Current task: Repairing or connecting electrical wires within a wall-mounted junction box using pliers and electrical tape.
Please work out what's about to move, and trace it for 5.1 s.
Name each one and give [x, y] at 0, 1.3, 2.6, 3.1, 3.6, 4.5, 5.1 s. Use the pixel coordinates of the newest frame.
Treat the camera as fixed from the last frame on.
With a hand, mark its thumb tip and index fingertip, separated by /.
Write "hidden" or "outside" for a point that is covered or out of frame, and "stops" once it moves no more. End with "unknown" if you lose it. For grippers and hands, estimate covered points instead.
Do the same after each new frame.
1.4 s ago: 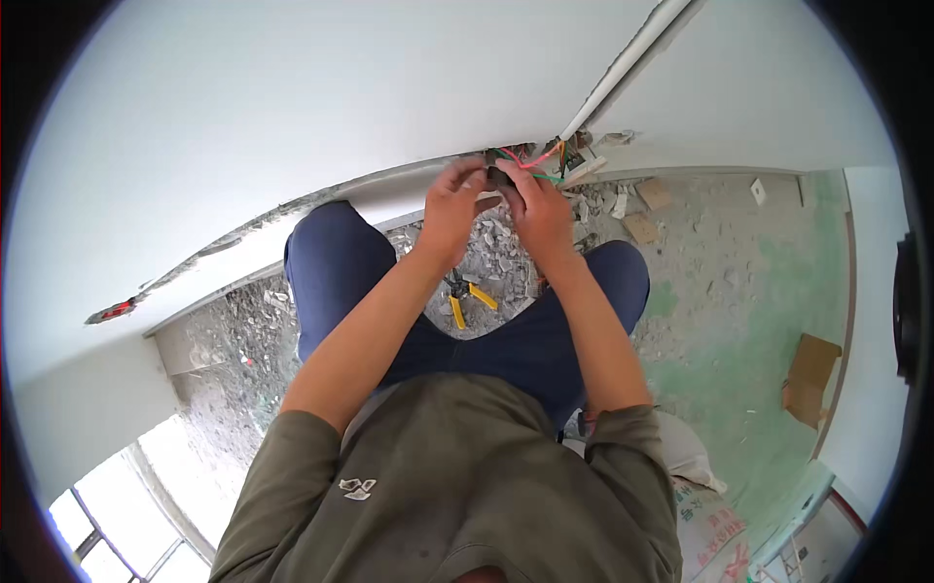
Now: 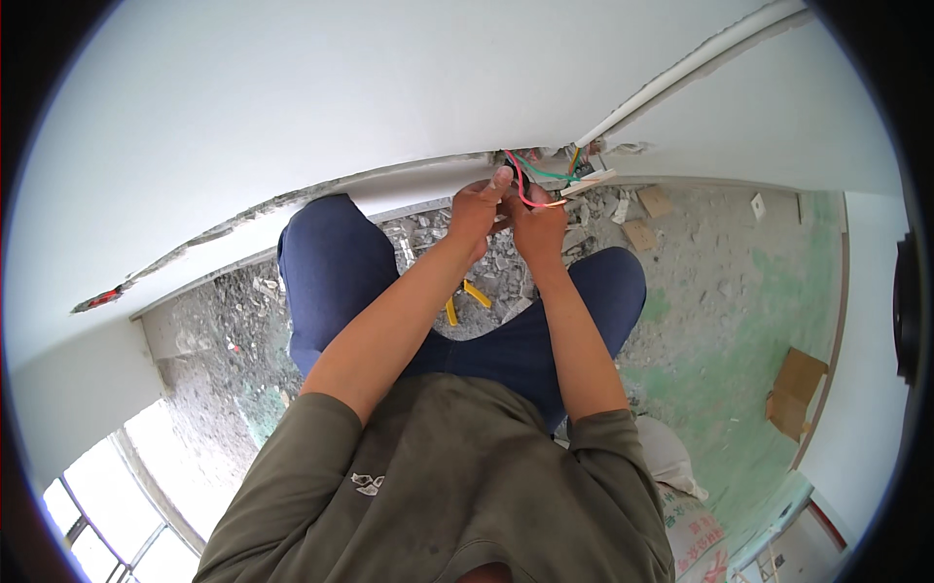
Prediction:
black electrical tape roll: [515, 179] [499, 175] [540, 174] [532, 186] [497, 177] [499, 183] [549, 188]
left hand: [507, 170]/[508, 186] [516, 188]/[485, 170] [507, 161]/[520, 182] [502, 185]/[498, 182] [490, 185]/[488, 177] [519, 190]/[507, 169] [508, 170]/[520, 177]
right hand: [510, 193]/[519, 195] [533, 162]/[528, 162] [547, 182]/[554, 160] [531, 201]/[549, 190] [500, 198]/[505, 211] [530, 190]/[532, 175] [538, 186]/[538, 162]

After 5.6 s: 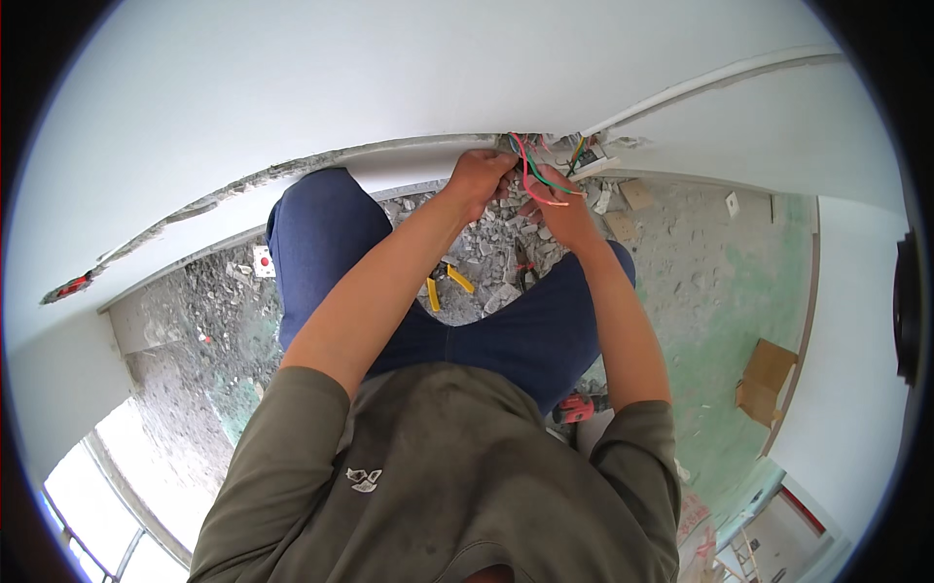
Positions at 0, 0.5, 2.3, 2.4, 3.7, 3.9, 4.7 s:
black electrical tape roll: hidden hidden [542, 232] [543, 232] [571, 280] [540, 271] [485, 175]
left hand: [514, 157]/[517, 166] [517, 159]/[519, 172] [470, 152]/[462, 149] [469, 154]/[461, 151] [517, 191]/[517, 209] [534, 229]/[539, 244] [484, 164]/[517, 136]
right hand: [528, 181]/[523, 178] [522, 179]/[517, 173] [550, 220]/[539, 232] [552, 220]/[540, 232] [581, 288]/[565, 293] [526, 265]/[533, 257] [493, 171]/[511, 159]

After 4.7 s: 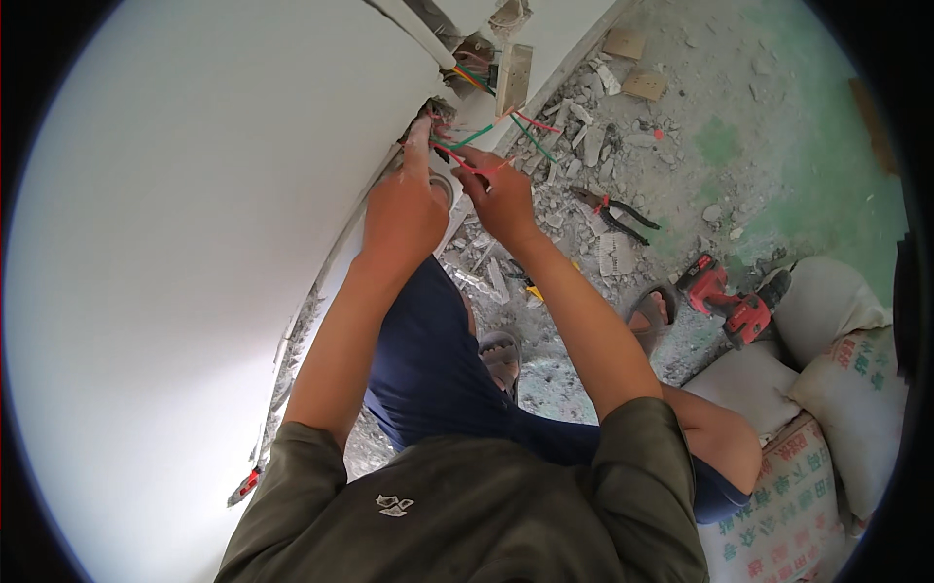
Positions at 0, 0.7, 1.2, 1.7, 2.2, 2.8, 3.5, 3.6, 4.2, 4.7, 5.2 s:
black electrical tape roll: [439, 189] [437, 201] [432, 197] [430, 200] [425, 201] [428, 198] [461, 227] [460, 257] [418, 259] [426, 225] [428, 218]
red wire with stripped end: [466, 165] [450, 218] [433, 202] [433, 205] [429, 212] [434, 205] [437, 173] [441, 188] stops
green wire with stripped end: [463, 141] [444, 209] [438, 205] [432, 199] [428, 203] [424, 203] [440, 179] stops
black taped wire splice: [444, 154] [427, 136] [424, 128] [423, 133] hidden hidden hidden hidden hidden hidden hidden
left hand: [428, 182]/[424, 132] [425, 197]/[432, 159] [419, 194]/[429, 162] [414, 192]/[429, 159] [408, 196]/[422, 164] [418, 188]/[428, 159] [441, 224]/[464, 188] [448, 249]/[474, 222] [416, 204]/[430, 188] [416, 170]/[432, 160] [416, 168]/[434, 160]
right hand: [459, 170]/[459, 146] [443, 144]/[431, 127] [433, 143]/[425, 124] [457, 168]/[422, 135] [435, 164]/[407, 121] [438, 166]/[412, 122] [514, 158]/[499, 130] [500, 148]/[490, 125] [464, 145]/[460, 101] [448, 144]/[447, 128] [500, 150]/[495, 145]

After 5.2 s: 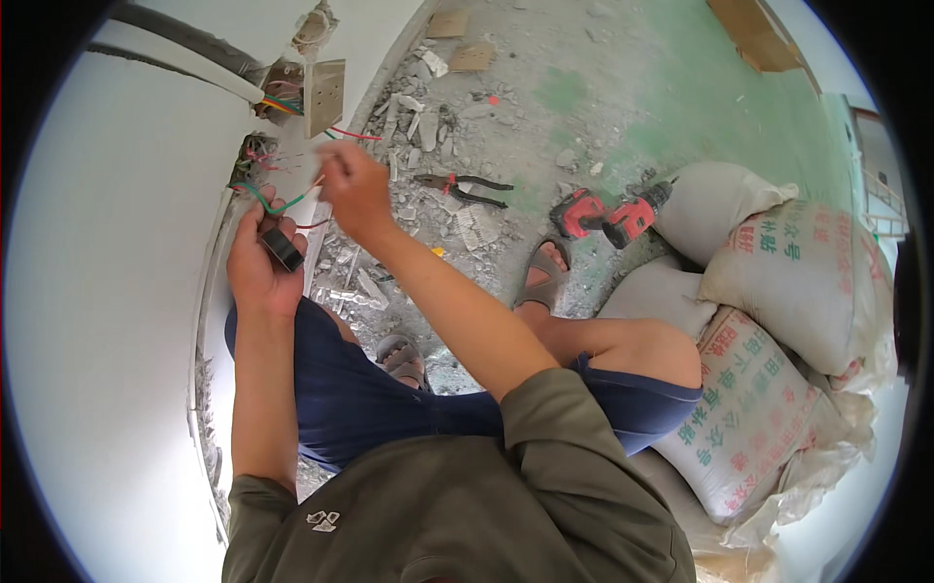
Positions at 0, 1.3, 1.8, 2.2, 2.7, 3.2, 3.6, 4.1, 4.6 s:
black electrical tape roll: [282, 248] [326, 255] [392, 312] [310, 291] [336, 255] [319, 284] [319, 289] [304, 307] [324, 297]
red and black cordless drill: [610, 217] [572, 121] stops
red wire with stripped end: [298, 226] [298, 226] [298, 226] [298, 226] [289, 203] [272, 207] [273, 204] [258, 211] [278, 204]
green wire with stripped end: [273, 210] [273, 210] [273, 210] [273, 210] [275, 212] [245, 210] [216, 213] [255, 206] [248, 233]
short white wire piece: [317, 175] [336, 194] [409, 230] [275, 227] [289, 220] [304, 214] [298, 226] [273, 249] [274, 244]
left hand: [259, 202]/[274, 190] [317, 203]/[332, 191] [395, 241]/[409, 228] [275, 238]/[281, 217] [307, 208]/[317, 200] [281, 219]/[300, 211] [289, 224]/[304, 219] [259, 244]/[281, 232] [280, 237]/[284, 228]
right hand: [336, 160]/[331, 156] [554, 122]/[568, 116] [480, 149]/[480, 141] [322, 174]/[310, 166] [334, 165]/[324, 158] [339, 187]/[316, 161] [304, 188]/[293, 149] [320, 165]/[312, 157] [303, 193]/[298, 194]

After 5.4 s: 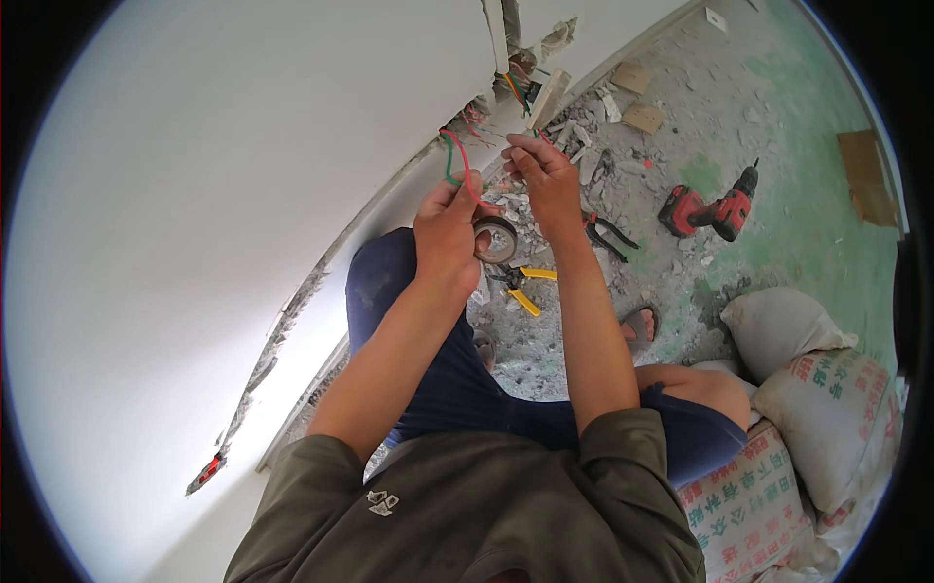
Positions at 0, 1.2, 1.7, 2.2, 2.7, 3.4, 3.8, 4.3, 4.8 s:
black electrical tape roll: [493, 239] [477, 230] [488, 214] [494, 211] [496, 212] [479, 205] stops
left hand: [477, 179]/[480, 179] [470, 183]/[472, 181] [465, 168]/[463, 165] [465, 162]/[469, 162] [458, 163]/[467, 163] [454, 157]/[458, 153] [463, 162]/[467, 157] [459, 156]/[462, 156] [461, 153]/[460, 157]
right hand: [517, 152]/[508, 142] [492, 145]/[483, 145] [484, 158]/[475, 159] [486, 156]/[477, 158] [485, 156]/[478, 158] [471, 148]/[473, 164] [474, 146]/[473, 162] [475, 145]/[475, 161] [488, 156]/[491, 143]

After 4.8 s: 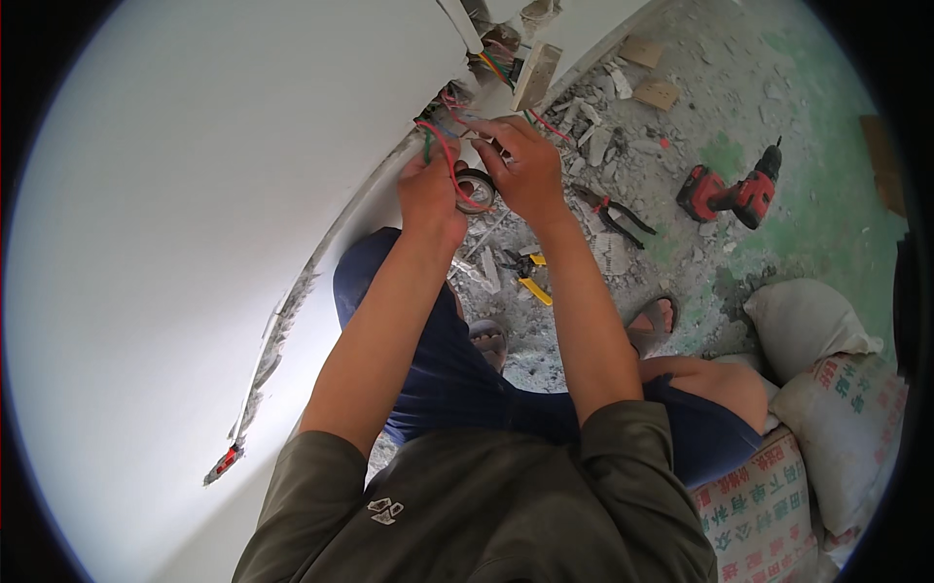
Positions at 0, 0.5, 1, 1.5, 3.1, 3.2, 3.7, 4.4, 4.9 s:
right hand: [478, 141]/[481, 128] [469, 146]/[465, 140] [470, 158]/[463, 138] [460, 147]/[463, 145] [469, 155]/[464, 144] [465, 156]/[461, 139] [457, 147]/[460, 147] [463, 149]/[465, 139] [468, 152]/[463, 146]

